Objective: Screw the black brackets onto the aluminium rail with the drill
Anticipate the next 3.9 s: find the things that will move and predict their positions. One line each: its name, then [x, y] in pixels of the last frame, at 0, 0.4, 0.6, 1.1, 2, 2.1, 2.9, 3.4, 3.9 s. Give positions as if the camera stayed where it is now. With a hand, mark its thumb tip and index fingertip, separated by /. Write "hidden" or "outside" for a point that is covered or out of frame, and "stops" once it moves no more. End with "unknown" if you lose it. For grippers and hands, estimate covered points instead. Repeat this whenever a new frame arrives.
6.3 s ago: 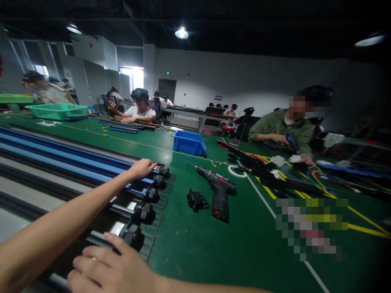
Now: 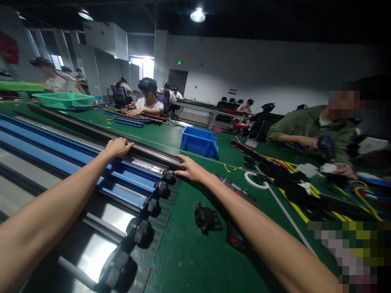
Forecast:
left hand: [135, 144]/[126, 146] [137, 145]/[133, 149] [139, 146]/[134, 150] [137, 145]/[129, 151] [140, 148]/[131, 155] [140, 148]/[131, 155] [137, 147]/[128, 153] stops
right hand: [176, 174]/[178, 171] [179, 171]/[183, 167] [178, 170]/[184, 174] [176, 169]/[180, 174] [178, 172]/[183, 178] [178, 172]/[183, 178] [175, 171]/[182, 179] [177, 158]/[178, 163] outside/[91, 265]

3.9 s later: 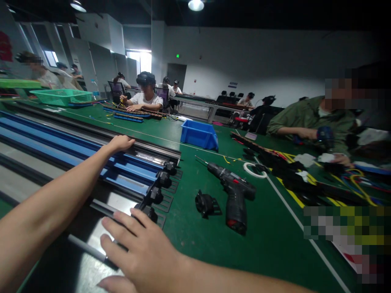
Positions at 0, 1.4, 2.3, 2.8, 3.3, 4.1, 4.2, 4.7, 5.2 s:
black plastic bracket: [206, 204] [202, 202] [186, 163] [187, 162] [190, 163] stops
left hand: [136, 140]/[128, 146] [134, 140]/[129, 145] [135, 140]/[129, 146] [134, 140]/[129, 147] [136, 141]/[129, 146] [132, 142]/[128, 144] [132, 142]/[127, 144] [129, 143]/[126, 145] [126, 145]/[123, 149]
right hand: [99, 291]/[102, 240] [210, 223]/[195, 192] [186, 168]/[186, 159] [181, 169]/[184, 160] [72, 288]/[75, 241] [85, 261]/[85, 235] [84, 263]/[85, 236] [77, 275]/[79, 246] outside/[61, 269]

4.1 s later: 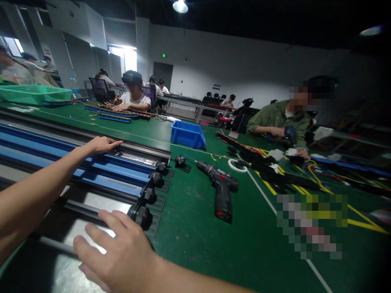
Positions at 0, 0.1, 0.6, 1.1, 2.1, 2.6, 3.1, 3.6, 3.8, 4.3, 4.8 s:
black plastic bracket: [181, 163] [181, 163] [181, 163] [181, 163] [181, 163] [181, 163] [181, 160] [178, 165] [174, 166] [171, 166] [170, 166]
left hand: [121, 144]/[116, 147] [121, 144]/[116, 146] [119, 145]/[115, 147] [116, 147]/[112, 151] [112, 149]/[108, 148] unknown
right hand: [83, 267]/[81, 242] [82, 269]/[81, 243] [76, 282]/[75, 254] outside/[57, 279] outside [135, 228]/[132, 206] [182, 163]/[182, 158] [180, 168]/[178, 160] [177, 170]/[175, 161] [173, 170]/[172, 162] [172, 170]/[170, 162]

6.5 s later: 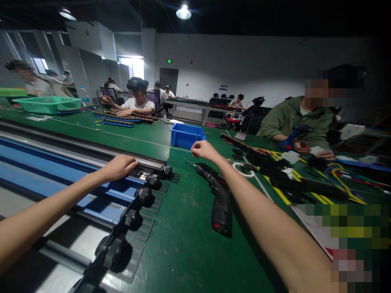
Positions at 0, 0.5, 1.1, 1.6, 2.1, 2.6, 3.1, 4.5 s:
black cordless drill: [219, 192] [219, 192] [219, 192] [219, 192] [219, 192] [219, 192] [219, 192] [232, 182]
right hand: [193, 152]/[193, 153] [184, 155]/[185, 157] [181, 157]/[183, 162] [181, 157]/[184, 163] [181, 156]/[185, 161] [182, 153]/[186, 161] [212, 157]/[217, 155] [234, 190]/[227, 186]

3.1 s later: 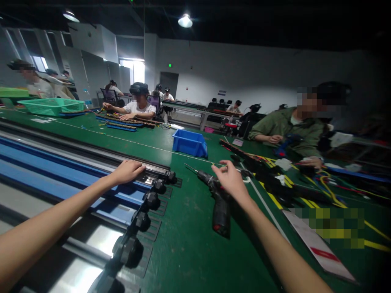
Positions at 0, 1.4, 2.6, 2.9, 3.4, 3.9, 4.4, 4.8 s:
black cordless drill: [220, 195] [231, 188] [233, 197] [233, 198] [230, 186] [217, 180] [216, 178] [216, 177]
left hand: [146, 168]/[140, 173] [145, 168]/[140, 173] [146, 169]/[139, 173] [146, 169]/[139, 173] [147, 169]/[141, 172] [173, 175]/[163, 176] [171, 175]/[165, 177] [171, 174]/[167, 177]
right hand: [213, 166]/[218, 163] [233, 196]/[227, 192] [232, 195]/[221, 189] [229, 200]/[219, 189] [230, 180]/[220, 177] [216, 182]/[207, 179] [218, 185]/[208, 184] [218, 185]/[210, 185]

